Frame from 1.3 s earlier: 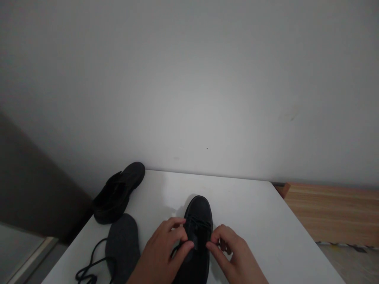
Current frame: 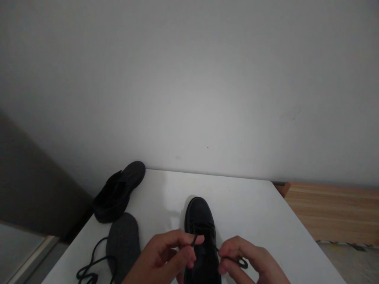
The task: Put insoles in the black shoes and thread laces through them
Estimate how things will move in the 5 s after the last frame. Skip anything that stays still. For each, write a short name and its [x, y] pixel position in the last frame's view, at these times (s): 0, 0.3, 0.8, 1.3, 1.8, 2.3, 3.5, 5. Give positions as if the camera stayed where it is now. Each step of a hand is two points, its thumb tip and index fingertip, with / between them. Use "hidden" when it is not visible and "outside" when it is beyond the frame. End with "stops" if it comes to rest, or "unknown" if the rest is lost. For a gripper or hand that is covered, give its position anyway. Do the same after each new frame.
black shoelace: [205, 239] [210, 237] [208, 228] [203, 229] [203, 233] [204, 234] [204, 233] [206, 237]
left hand: [196, 245]/[195, 257] [213, 241]/[209, 258] [206, 244]/[207, 238] [171, 213]/[172, 204] [178, 225]/[180, 229] [186, 241]/[190, 246] [188, 241]/[197, 241] [192, 241]/[199, 246]

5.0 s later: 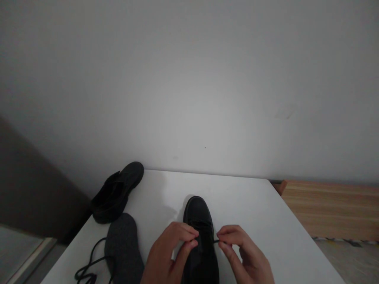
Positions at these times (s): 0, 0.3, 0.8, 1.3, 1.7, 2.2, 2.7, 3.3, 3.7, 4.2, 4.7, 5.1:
black shoelace: [203, 234] [201, 233] [202, 235] [204, 235] [201, 233] [206, 232] [203, 231] [201, 229] [200, 228] [197, 219] [194, 211] [194, 211]
left hand: [190, 239]/[196, 244] [182, 229]/[186, 239] [168, 226]/[172, 235] [190, 240]/[195, 248] [204, 248]/[208, 234] [201, 238]/[208, 251] [205, 246]/[209, 248] [198, 235]/[202, 234] [199, 222]/[205, 225] [192, 217]/[201, 216] [191, 216]/[196, 218] [189, 215]/[184, 218]
right hand: [221, 243]/[216, 245] [229, 230]/[223, 237] [242, 220]/[236, 225] [227, 229]/[219, 235] [198, 248]/[193, 254] [222, 236]/[211, 224] [194, 245]/[182, 235] [204, 243]/[201, 246] [199, 233]/[200, 232] [197, 206]/[190, 204] [198, 210]/[195, 213] [204, 210]/[205, 214]

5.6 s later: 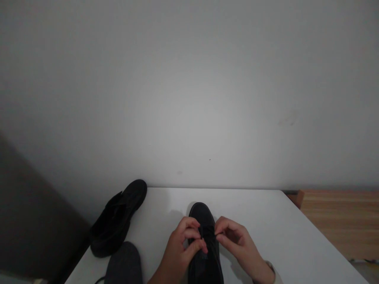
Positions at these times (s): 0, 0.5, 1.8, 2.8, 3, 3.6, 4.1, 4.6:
black shoelace: [208, 236] [206, 236] [204, 241] [204, 237] [203, 236] [203, 242] [204, 239] [202, 242]
left hand: [203, 240]/[202, 237] [204, 241]/[207, 248] [196, 244]/[205, 249] [193, 241]/[207, 239] [192, 241]/[205, 239] [198, 249]/[202, 261] [200, 251]/[204, 255] [189, 258]/[191, 222]
right hand: [215, 235]/[215, 238] [209, 241]/[206, 237] [210, 238]/[207, 243] [208, 235]/[202, 237] [207, 236]/[202, 241] [212, 239]/[205, 240] [214, 232]/[206, 233] [208, 264]/[213, 225]

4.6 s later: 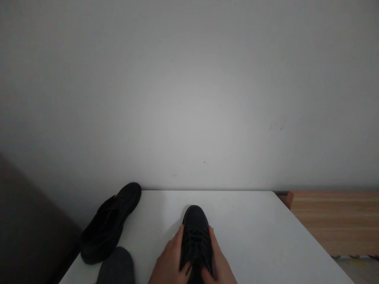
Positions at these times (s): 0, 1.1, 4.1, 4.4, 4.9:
black shoe: [196, 247] [199, 255] [288, 226] stops
black shoelace: [197, 245] [200, 259] [284, 210] stops
black shoe: [110, 223] [110, 223] [107, 231] [136, 236] [197, 251]
left hand: [183, 262]/[186, 226] [185, 276]/[180, 236] [100, 257]/[82, 254] [129, 280]/[109, 281] outside
right hand: [202, 268]/[207, 228] [209, 269]/[217, 227] [267, 230]/[257, 230] [232, 237]/[223, 235] [211, 250]/[212, 222]

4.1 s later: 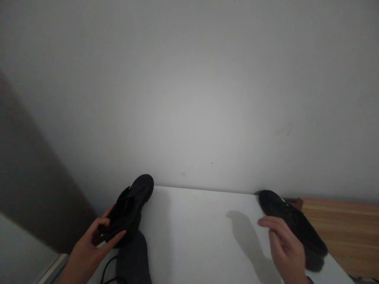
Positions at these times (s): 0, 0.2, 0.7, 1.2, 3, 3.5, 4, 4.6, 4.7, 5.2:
black shoe: [126, 213] [150, 220] [202, 243] [205, 247] [205, 243] [208, 256] [216, 262] [212, 258] stops
gray insole: [134, 263] [134, 263] [134, 263] [134, 263] hidden hidden hidden [216, 258] hidden hidden
left hand: [123, 230]/[110, 227] [146, 249]/[131, 247] [197, 282]/[194, 279] outside unknown
right hand: [269, 227]/[259, 226] [234, 229]/[226, 226] [215, 239]/[216, 217] [213, 241]/[216, 219] unknown

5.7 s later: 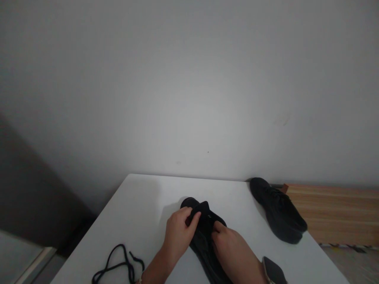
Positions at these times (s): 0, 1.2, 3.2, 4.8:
black shoelace: [118, 265] [118, 265] [118, 265] [137, 267]
left hand: [198, 212]/[193, 226] [198, 212]/[192, 226] [198, 211]/[193, 226] [132, 253]/[136, 258]
right hand: [221, 240]/[212, 244] [229, 241]/[205, 232] [225, 261]/[214, 271] [183, 244]/[171, 235]

